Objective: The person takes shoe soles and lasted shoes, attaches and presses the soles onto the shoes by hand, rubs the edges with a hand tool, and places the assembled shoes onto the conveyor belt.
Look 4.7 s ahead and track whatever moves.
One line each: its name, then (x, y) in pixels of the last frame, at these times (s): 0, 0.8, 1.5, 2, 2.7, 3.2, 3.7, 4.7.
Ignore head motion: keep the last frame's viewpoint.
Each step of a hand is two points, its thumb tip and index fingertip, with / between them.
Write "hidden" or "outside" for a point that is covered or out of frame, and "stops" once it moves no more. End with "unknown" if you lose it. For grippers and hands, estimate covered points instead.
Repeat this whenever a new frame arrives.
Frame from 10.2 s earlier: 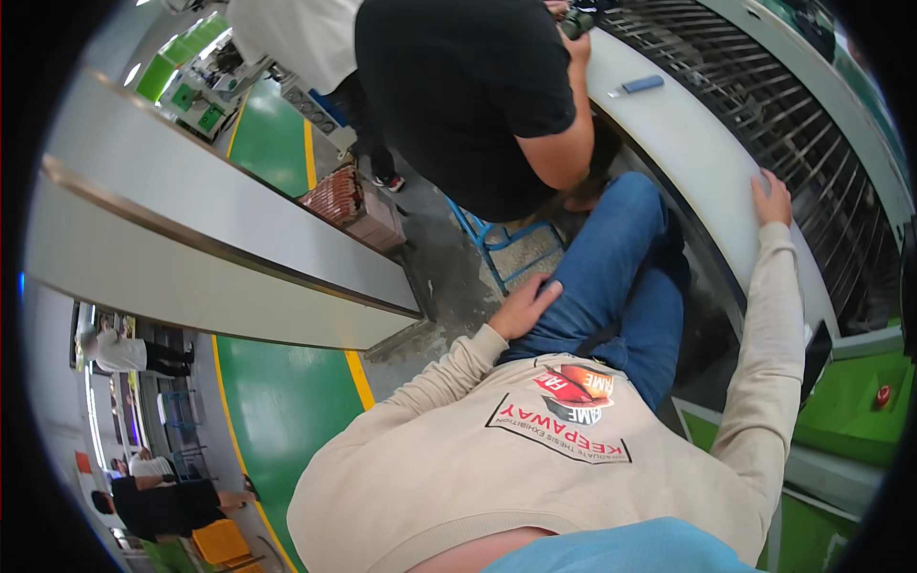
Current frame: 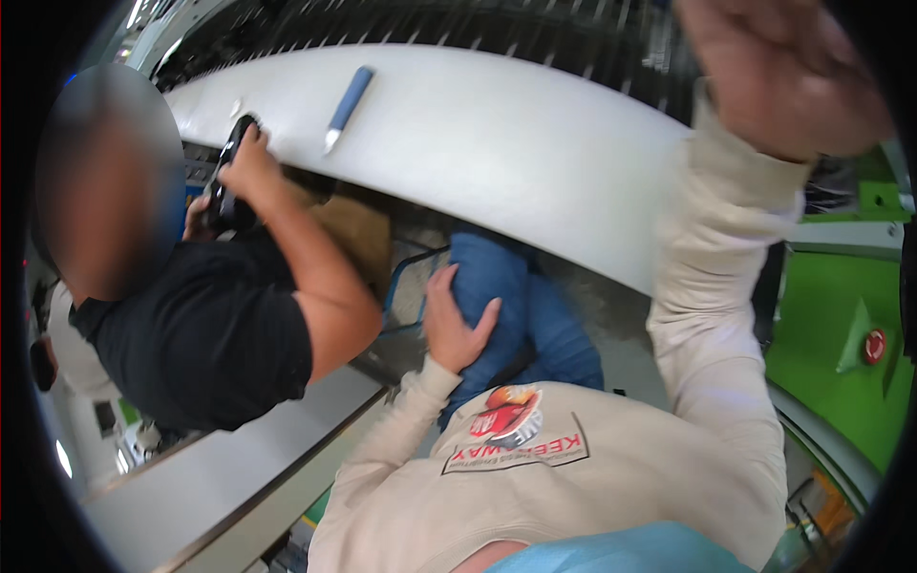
left hand: (493, 302)/(453, 265) (527, 280)/(488, 240) (532, 282)/(499, 240) (539, 283)/(505, 246) (541, 283)/(506, 242) (533, 284)/(497, 252) (541, 283)/(506, 243) (527, 277)/(495, 243)

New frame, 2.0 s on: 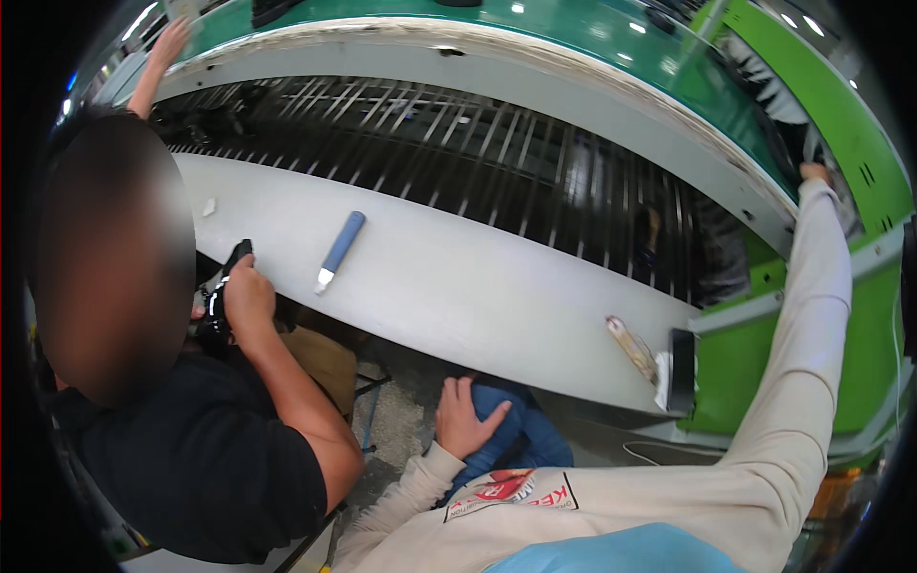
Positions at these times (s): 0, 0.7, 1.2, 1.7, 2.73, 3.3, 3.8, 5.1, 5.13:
black rubber shoe sole: hidden hidden hidden hidden (761, 64) (610, 298) (573, 341) (565, 347) (556, 337)
left hand: (505, 402)/(472, 374) (506, 402)/(471, 370) (498, 404)/(463, 380) (505, 402)/(470, 371) (494, 398)/(463, 372) (560, 300)/(535, 258) (561, 345)/(561, 325) (568, 285)/(558, 269) (559, 278)/(548, 264)

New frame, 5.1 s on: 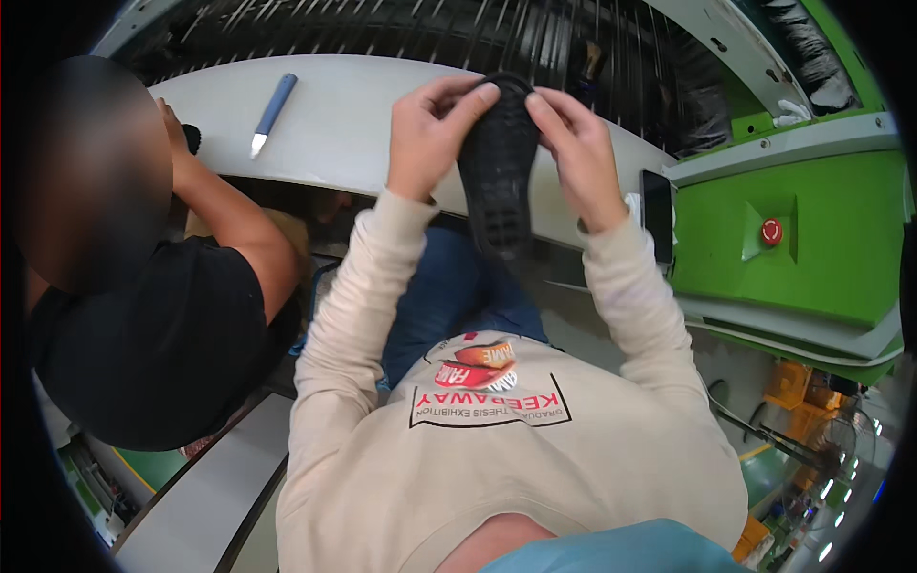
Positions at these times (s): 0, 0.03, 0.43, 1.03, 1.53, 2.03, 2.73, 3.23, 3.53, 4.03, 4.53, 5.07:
black rubber shoe sole: (499, 165) (491, 158) (488, 149) (478, 154) (475, 151) (481, 109) (500, 120) (501, 130) (496, 127) (490, 139) (480, 146) (498, 127)
glossy black buckled shoe on green last: hidden hidden (666, 103) (658, 73) (569, 120) (560, 134) (570, 142) (529, 181) (516, 181) stops
left hand: (489, 90)/(482, 81) (483, 88)/(475, 80) (486, 81)/(474, 81) (462, 95)/(453, 96) (463, 91)/(452, 90) (465, 56)/(451, 46) (502, 67)/(502, 39) (517, 99)/(520, 58) (552, 138)/(547, 64) (523, 116)/(517, 56) (490, 63)/(506, 48) (528, 160)/(525, 74)
right hand: (547, 97)/(530, 86) (542, 93)/(529, 84) (663, 107)/(688, 85) (677, 72)/(658, 65) (553, 142)/(562, 118) (535, 189)/(583, 137) (544, 195)/(590, 145) (512, 256)/(556, 177) (505, 254)/(546, 174) (503, 251)/(548, 172) (508, 242)/(546, 175) (504, 249)/(545, 182)

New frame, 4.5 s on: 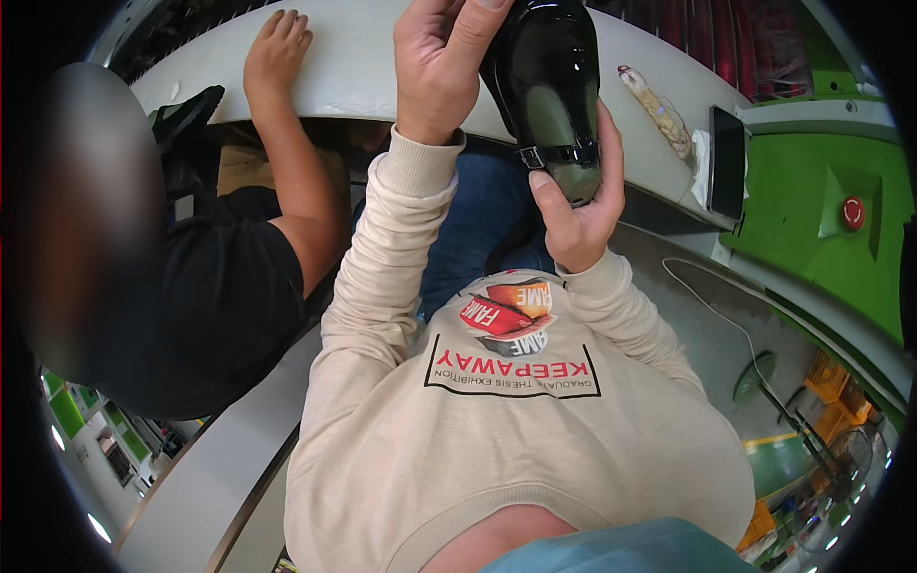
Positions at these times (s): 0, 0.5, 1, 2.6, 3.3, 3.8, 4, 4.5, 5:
black rubber shoe sole: (496, 64) (504, 39) (488, 44) hidden (498, 50) (499, 61) (511, 57) (552, 76) (545, 87)
glossy black buckled shoe on green last: (553, 97) (549, 102) (540, 111) (544, 109) (554, 114) (561, 121) (570, 116) (608, 102) (602, 101)
left hand: outside (552, 78)/outside (576, 79)/outside unknown
right hand: (543, 176)/(588, 100) (539, 184)/(588, 107) (539, 195)/(584, 115) (539, 191)/(583, 109) (541, 192)/(598, 109) (546, 199)/(597, 110) (561, 193)/(606, 108) (639, 161)/(637, 113) (631, 156)/(631, 118)

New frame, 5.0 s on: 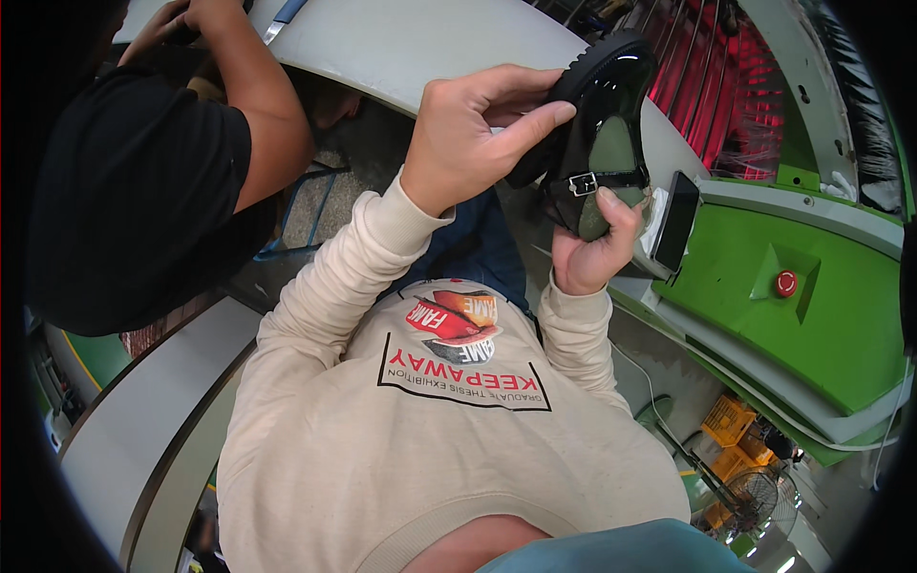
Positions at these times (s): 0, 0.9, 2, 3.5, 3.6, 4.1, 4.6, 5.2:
black rubber shoe sole: (556, 115) (474, 141) (498, 174) (470, 160) (474, 162) (597, 192) (666, 151) (658, 143)
glossy black buckled shoe on green last: (603, 143) (435, 180) (448, 211) (503, 169) (506, 171) (636, 168) (600, 145) (595, 143)
left hand: (561, 112)/(559, 82) (400, 88)/(415, 75) (414, 106)/(450, 110) (518, 101)/(507, 62) (519, 99)/(511, 64) (572, 200)/(575, 82) (601, 188)/(619, 107) (603, 183)/(609, 106)
right hand: (609, 197)/(617, 164) (500, 199)/(534, 142) (516, 160)/(509, 140) (476, 246)/(547, 183) (484, 245)/(553, 184) (634, 174)/(664, 143) (763, 153)/(665, 55) (696, 117)/(639, 67)

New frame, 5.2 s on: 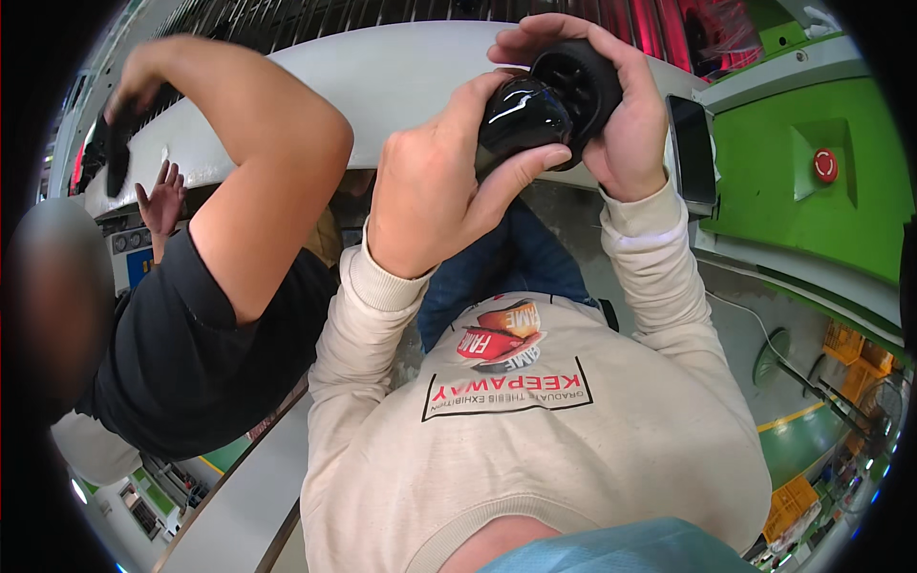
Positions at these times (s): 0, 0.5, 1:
black rubber shoe sole: (585, 86) (581, 96) (589, 107)
glossy black buckled shoe on green last: (523, 123) (534, 125) (552, 131)
left hand: (552, 156)/(512, 82) (550, 159)/(513, 88) (573, 178)/(532, 90)
right hand: (609, 34)/(523, 26) (601, 51)/(517, 38) (596, 63)/(513, 44)

